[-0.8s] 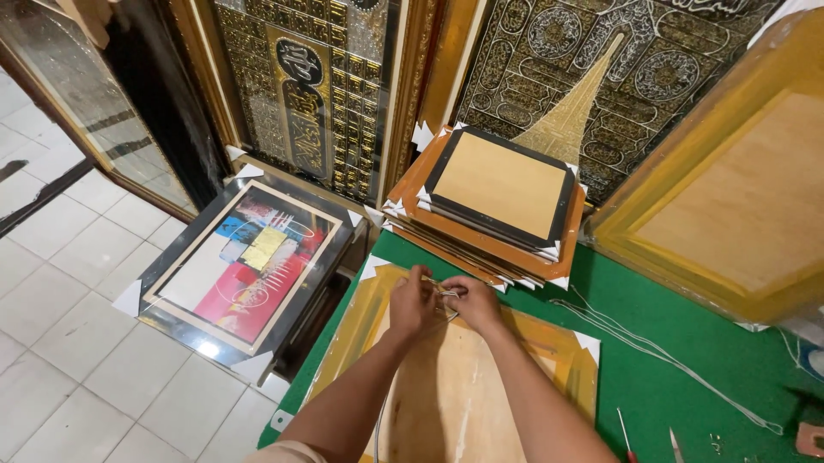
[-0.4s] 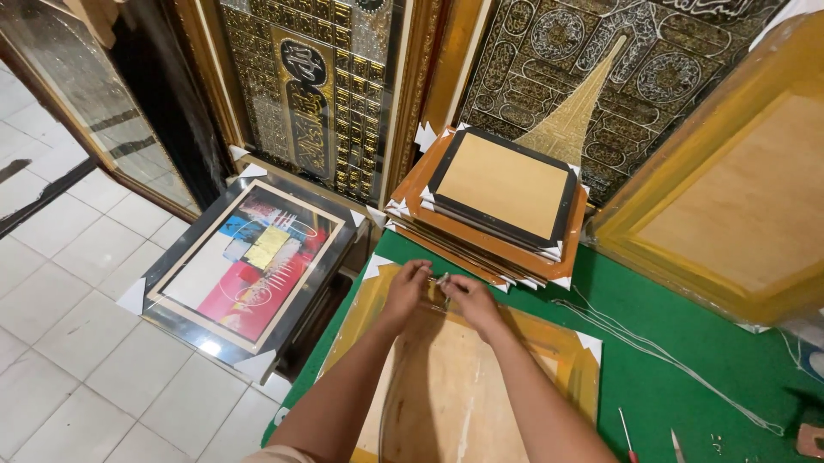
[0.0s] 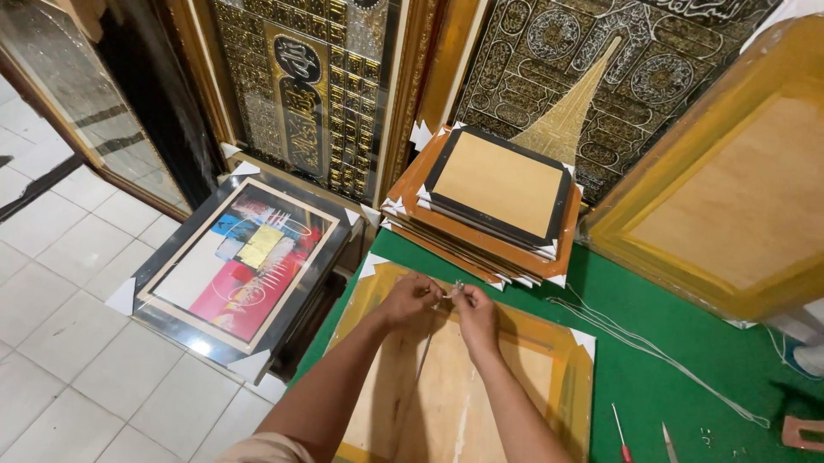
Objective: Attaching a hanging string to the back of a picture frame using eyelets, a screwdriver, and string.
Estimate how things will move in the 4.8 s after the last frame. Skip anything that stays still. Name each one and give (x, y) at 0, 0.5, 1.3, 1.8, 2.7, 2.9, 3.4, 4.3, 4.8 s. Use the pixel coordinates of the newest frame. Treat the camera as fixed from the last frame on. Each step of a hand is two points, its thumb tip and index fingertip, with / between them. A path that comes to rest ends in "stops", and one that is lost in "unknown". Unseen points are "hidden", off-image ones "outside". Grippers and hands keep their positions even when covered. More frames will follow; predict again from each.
white hanging string: (421, 367) (426, 371) (417, 352) (415, 347) (421, 348) (421, 351) (422, 355) (418, 356) (436, 298)
right hand: (454, 292)/(453, 288) (431, 315)/(438, 320) (438, 301)/(435, 304) (429, 288)/(432, 282) (438, 305)/(440, 293) (439, 304)/(439, 297) (450, 303)/(450, 290) (448, 302)/(449, 313) (460, 278)/(460, 282)

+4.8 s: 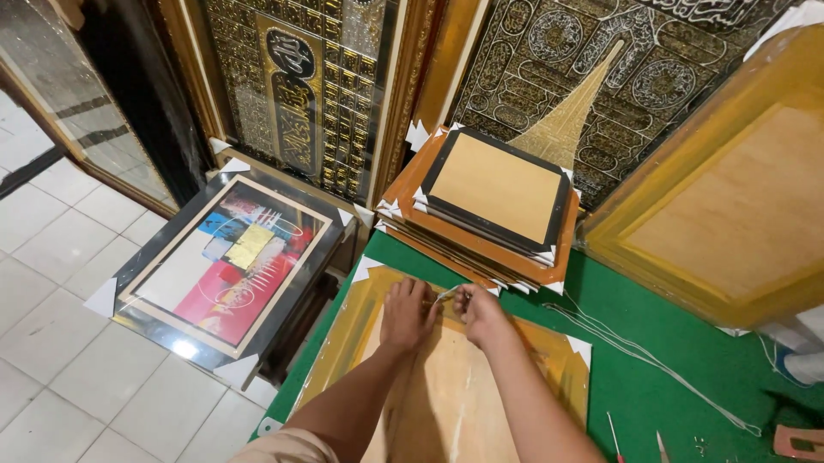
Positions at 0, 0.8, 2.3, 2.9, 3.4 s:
white hanging string: (435, 306) (401, 397) (408, 414) stops
left hand: (438, 307)/(429, 301) (441, 303)/(441, 303) (410, 376)/(408, 378) (403, 412)/(411, 386) outside/(393, 427)
right hand: (461, 286)/(461, 290) (457, 298)/(461, 309) (426, 355)/(428, 330) (424, 417)/(436, 385) outside/(439, 459)

